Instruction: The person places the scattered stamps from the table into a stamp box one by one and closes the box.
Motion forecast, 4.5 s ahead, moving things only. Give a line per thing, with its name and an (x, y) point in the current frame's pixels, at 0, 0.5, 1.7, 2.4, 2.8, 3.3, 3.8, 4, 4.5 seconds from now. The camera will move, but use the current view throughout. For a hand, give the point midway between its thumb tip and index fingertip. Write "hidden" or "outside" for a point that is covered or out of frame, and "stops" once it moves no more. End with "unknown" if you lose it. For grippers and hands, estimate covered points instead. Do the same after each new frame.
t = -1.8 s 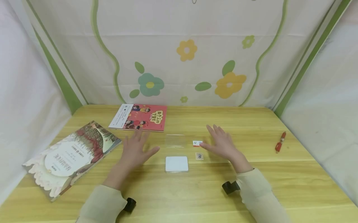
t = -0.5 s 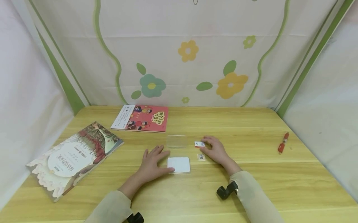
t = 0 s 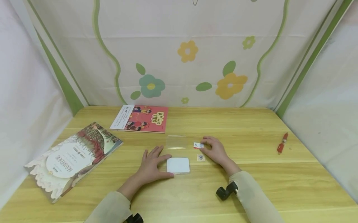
white and red stamp: (199, 146) (199, 146) (199, 146) (199, 147) (199, 146) (199, 146) (200, 145) (200, 145) (191, 146)
right hand: (201, 147) (201, 147) (199, 147) (200, 148) (199, 147) (199, 147) (200, 144) (200, 144) (192, 144)

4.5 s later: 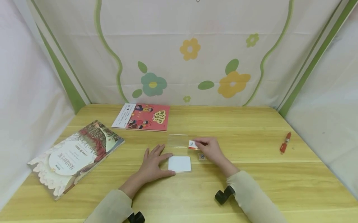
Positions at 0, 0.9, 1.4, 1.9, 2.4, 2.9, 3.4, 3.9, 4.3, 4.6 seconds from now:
white and red stamp: (193, 145) (174, 162) stops
right hand: (194, 143) (175, 160) (175, 161) (175, 161) (180, 154) (199, 149) (202, 158) (203, 159) (201, 157) (201, 156)

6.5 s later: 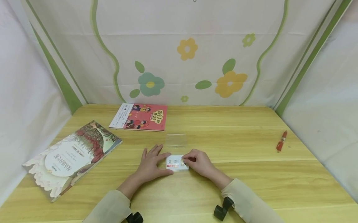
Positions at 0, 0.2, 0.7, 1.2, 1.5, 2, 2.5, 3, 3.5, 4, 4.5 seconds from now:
right hand: (182, 162) (182, 162) (182, 161) (182, 161) (182, 160) (189, 144) (187, 138) (183, 140) stops

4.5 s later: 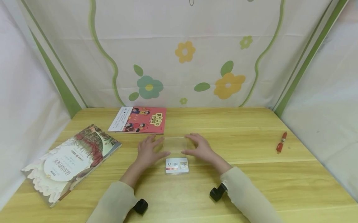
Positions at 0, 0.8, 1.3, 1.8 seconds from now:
clear plastic box lid: (175, 145) (177, 162) (177, 164) (177, 165)
left hand: (166, 145) (169, 163) (169, 166) unknown
right hand: (183, 144) (185, 163) (185, 166) (186, 167)

